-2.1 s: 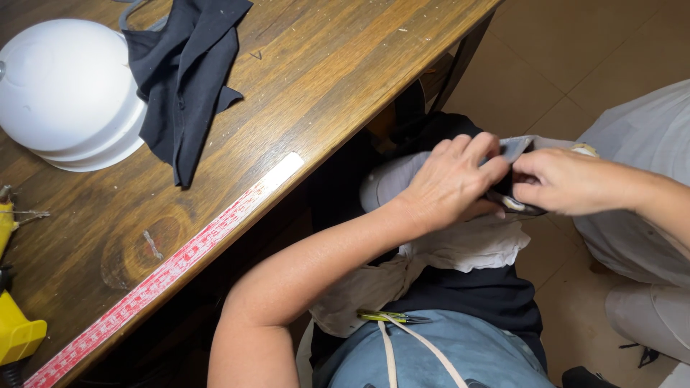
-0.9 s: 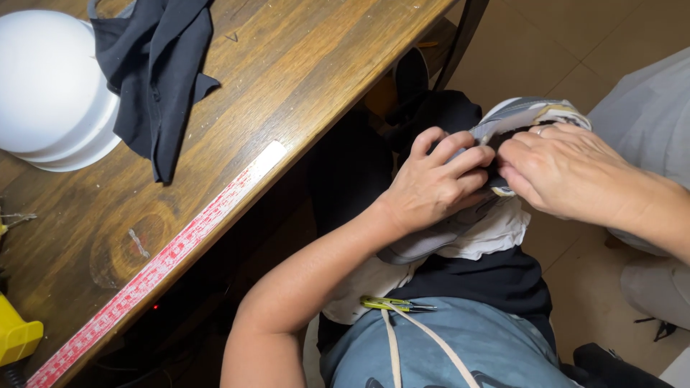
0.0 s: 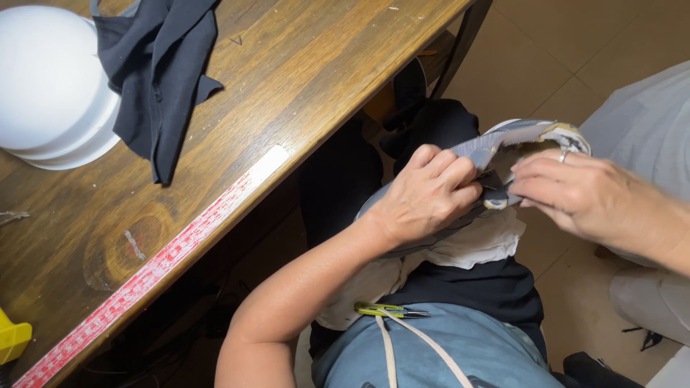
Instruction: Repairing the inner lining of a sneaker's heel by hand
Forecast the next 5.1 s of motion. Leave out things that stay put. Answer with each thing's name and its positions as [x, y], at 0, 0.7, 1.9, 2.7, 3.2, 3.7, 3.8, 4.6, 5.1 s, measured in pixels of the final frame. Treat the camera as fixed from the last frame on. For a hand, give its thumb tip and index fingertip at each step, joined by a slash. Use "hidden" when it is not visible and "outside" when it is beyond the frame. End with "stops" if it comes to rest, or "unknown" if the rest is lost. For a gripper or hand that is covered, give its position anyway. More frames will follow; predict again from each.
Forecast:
gray sneaker: [482, 175] [486, 172] [474, 155] [473, 148] [464, 147] [466, 148] stops
left hand: [480, 183]/[467, 190] [488, 188]/[467, 191] [474, 177]/[476, 184] [473, 167]/[473, 169] [465, 156]/[470, 157] [469, 159]/[471, 161] [468, 158]/[471, 160] [471, 166]/[479, 172] [478, 166]/[475, 168]
right hand: [524, 201]/[512, 189] [527, 207]/[491, 194] [508, 213]/[491, 190] [492, 167]/[511, 176] [493, 160]/[499, 168] [492, 167]/[513, 170] [491, 163]/[504, 170] [507, 184]/[504, 192] [499, 182]/[512, 193]

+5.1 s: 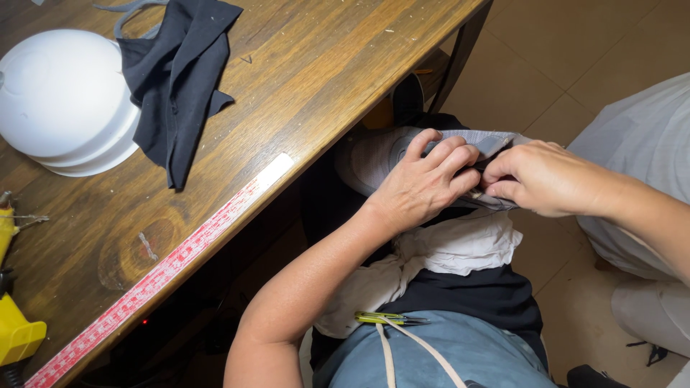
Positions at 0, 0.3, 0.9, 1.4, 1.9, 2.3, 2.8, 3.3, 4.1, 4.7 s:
gray sneaker: [461, 162] [461, 163] [462, 166] [464, 156] [464, 145] [440, 162] [429, 169] [432, 159] stops
left hand: [470, 174]/[467, 176] [469, 174]/[469, 178] [472, 175]/[466, 180] [459, 176]/[454, 185] [434, 159]/[436, 169] [415, 194]/[427, 172] [413, 191]/[404, 192] [417, 180]/[402, 199] [410, 178]/[400, 196] [410, 177]/[397, 197]
right hand: [492, 190]/[505, 201] [493, 186]/[509, 200] [489, 216]/[490, 199] [488, 202]/[484, 186] [497, 207]/[483, 197] [467, 189]/[444, 171] [454, 204]/[451, 200] [446, 178]/[440, 181] [424, 166]/[427, 153] [430, 178]/[432, 163]

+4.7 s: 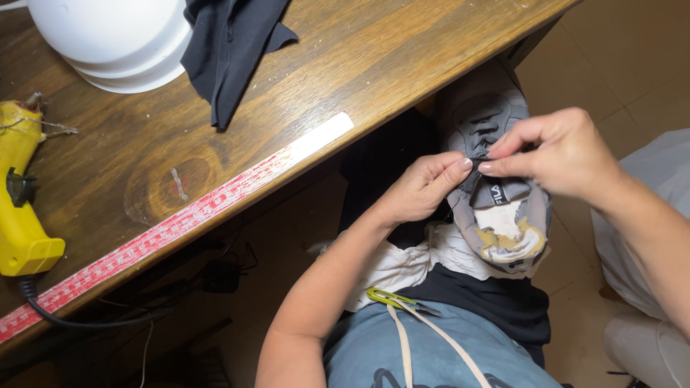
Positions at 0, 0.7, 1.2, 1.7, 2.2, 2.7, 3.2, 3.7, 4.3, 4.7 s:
gray sneaker: [494, 156] [503, 157] [540, 162] [537, 163] [540, 163] [548, 163] [553, 164] stops
left hand: [468, 166]/[447, 185] [495, 172]/[468, 197] [526, 184]/[496, 211] [529, 184]/[496, 214] [531, 185]/[496, 212] [536, 187]/[502, 215] [535, 185]/[510, 217] [538, 186]/[515, 220] [542, 186]/[510, 216] [544, 185]/[510, 216]
right hand: [485, 171]/[491, 156] [502, 229]/[507, 213] [520, 229]/[536, 225] [538, 225]/[542, 233] [546, 238]/[547, 241] [527, 230]/[539, 238] [533, 237]/[546, 240] [540, 241]/[551, 248] [545, 245]/[557, 248] [551, 244]/[553, 240]

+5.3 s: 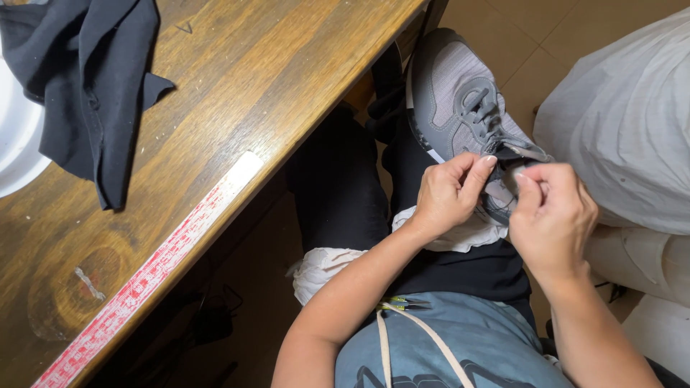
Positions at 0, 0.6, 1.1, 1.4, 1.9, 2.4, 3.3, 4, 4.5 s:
gray sneaker: [483, 127] [479, 128] [485, 130] [484, 130] [487, 130] [491, 131] [496, 125] [500, 131] [498, 131]
left hand: [490, 162]/[472, 187] [484, 154]/[469, 189] [485, 155]/[467, 187] [489, 157]/[468, 188] [495, 181]/[464, 191] [489, 185]/[481, 169] [502, 194]/[509, 172] [497, 188]/[507, 168] [494, 188]/[495, 164]
right hand: [529, 177]/[529, 179] [530, 179]/[529, 181] [513, 217]/[511, 223] [519, 220]/[515, 224] [501, 195]/[502, 196] [500, 194]/[501, 187] [536, 181]/[535, 180] [517, 198]/[512, 198] [496, 219]/[491, 224]

